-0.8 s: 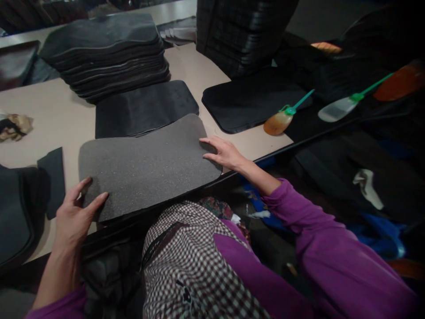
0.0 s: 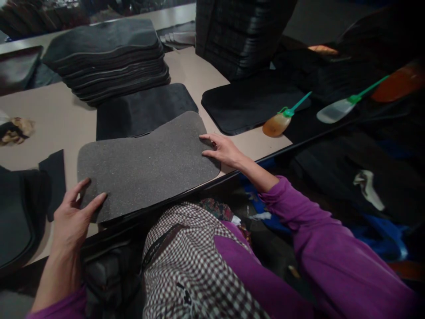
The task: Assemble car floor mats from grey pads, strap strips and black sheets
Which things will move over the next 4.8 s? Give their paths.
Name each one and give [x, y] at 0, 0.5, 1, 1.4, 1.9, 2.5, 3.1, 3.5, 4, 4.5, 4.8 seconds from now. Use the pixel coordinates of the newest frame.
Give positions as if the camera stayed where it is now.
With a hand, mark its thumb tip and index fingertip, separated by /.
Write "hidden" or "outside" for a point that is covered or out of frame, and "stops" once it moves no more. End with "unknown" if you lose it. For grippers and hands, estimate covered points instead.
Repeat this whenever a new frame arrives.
grey foam pad: [149, 169] [149, 167] [154, 167] [161, 168] [162, 169] [163, 168] [164, 168] [167, 167] [164, 169] [157, 171] [156, 170]
left hand: [107, 193]/[90, 179] [109, 193]/[91, 179] [110, 193]/[97, 180] [105, 192]/[99, 180] [109, 200]/[102, 187] [109, 203]/[102, 190] [146, 183]/[135, 165] [154, 182]/[137, 168] [140, 192]/[125, 178] [151, 189]/[139, 175] [151, 189]/[140, 175]
right hand: [204, 153]/[199, 138] [204, 152]/[200, 137] [204, 153]/[200, 140] [210, 158]/[199, 156] [211, 159]/[200, 155] [206, 161]/[199, 156] [205, 166]/[195, 159] [205, 167]/[196, 159] [207, 159]/[201, 153] [217, 156]/[217, 158] [214, 155]/[215, 157]

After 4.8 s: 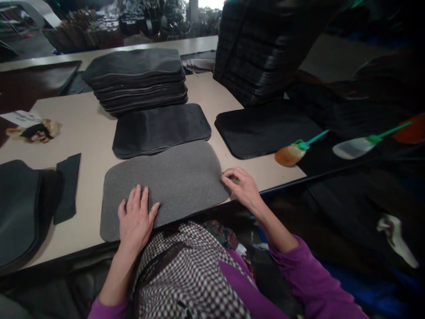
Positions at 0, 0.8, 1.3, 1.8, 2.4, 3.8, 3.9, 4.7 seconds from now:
grey foam pad: [165, 185] [175, 185] [173, 186] [172, 184] [172, 185] [169, 183] [170, 183] [165, 187]
left hand: [157, 204]/[148, 188] [139, 178]/[133, 170] [112, 179]/[109, 181] [108, 175]/[108, 177] [108, 177]/[109, 179] [94, 174]/[92, 174] [97, 175]/[96, 175] [103, 176]/[100, 177]
right hand: [224, 178]/[225, 180] [222, 182]/[225, 179] [216, 160]/[218, 156] [212, 154]/[214, 153] [212, 154]/[215, 157] [213, 154]/[216, 156] [212, 154]/[215, 156] [218, 150]/[216, 147]

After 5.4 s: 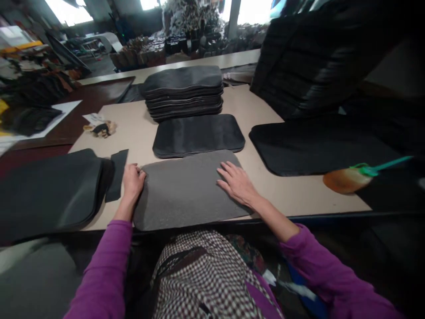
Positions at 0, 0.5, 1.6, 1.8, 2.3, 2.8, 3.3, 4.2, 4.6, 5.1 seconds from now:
grey foam pad: [189, 189] [198, 192] stops
amber glue bottle with green nozzle: [347, 180] [347, 180] [347, 180] [347, 180] [347, 180] [347, 180] [347, 180] [347, 180] [347, 180] [315, 176]
left hand: [144, 172]/[142, 172] [160, 169]/[158, 159] [194, 213]/[183, 193] [173, 219]/[163, 199] [158, 220]/[149, 204] [203, 200]/[210, 183] [180, 165]/[180, 161] [184, 178]/[184, 163] [194, 189]/[193, 170] [205, 199]/[204, 179]
right hand: [221, 181]/[218, 170] [219, 184]/[217, 170] [220, 185]/[220, 171] [220, 185]/[220, 171] [224, 190]/[223, 176] [227, 193]/[224, 179] [226, 193]/[224, 179] [226, 192]/[225, 178] [324, 181]/[329, 172] unknown

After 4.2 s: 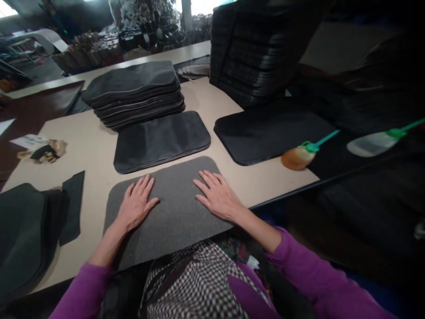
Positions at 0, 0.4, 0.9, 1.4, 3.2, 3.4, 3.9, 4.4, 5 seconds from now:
amber glue bottle with green nozzle: [299, 157] [299, 157] [272, 162] [239, 168] [141, 205] [149, 224] [163, 237] [235, 220] [284, 204]
left hand: [152, 192]/[151, 174] [164, 201]/[160, 180] [177, 209]/[174, 187] [176, 211]/[171, 190] [157, 271]/[174, 257] [71, 284]/[107, 246] [128, 239]/[132, 220] stops
right hand: [197, 196]/[194, 180] [277, 167]/[280, 157] unknown

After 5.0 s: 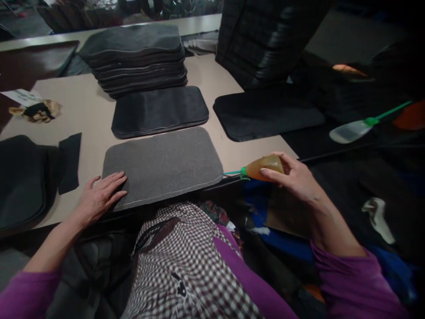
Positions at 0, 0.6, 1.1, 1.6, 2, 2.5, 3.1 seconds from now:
amber glue bottle with green nozzle: [264, 168] [262, 165] [227, 133] [138, 138] [119, 141] [138, 135] [181, 129]
left hand: [122, 193]/[127, 179] [123, 193]/[126, 178] [158, 174]/[160, 158] [158, 174]/[157, 155] stops
right hand: [260, 170]/[263, 159] [260, 167]/[262, 159] [224, 135]/[231, 128] [136, 144]/[143, 130] [117, 147]/[123, 133] [134, 140]/[143, 128] [175, 133]/[184, 122]

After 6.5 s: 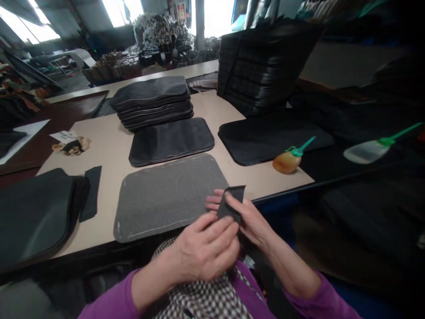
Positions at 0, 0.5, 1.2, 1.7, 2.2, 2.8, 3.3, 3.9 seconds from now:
black strap strip: [230, 206] [225, 230] [209, 216] [200, 195] [198, 192] [197, 196] [197, 196] [196, 192]
left hand: [228, 250]/[236, 244] [209, 198]/[207, 201] [197, 185]/[196, 186] [191, 165]/[189, 165] [190, 162]/[188, 163] [188, 169]/[186, 169] [188, 167]/[187, 167] [189, 163]/[187, 163]
right hand: [230, 193]/[215, 194] [209, 205]/[203, 215] [217, 225]/[218, 235] [209, 218]/[212, 236] [206, 212]/[212, 233] [208, 223]/[216, 246] [207, 222]/[215, 245] [203, 212]/[209, 232]

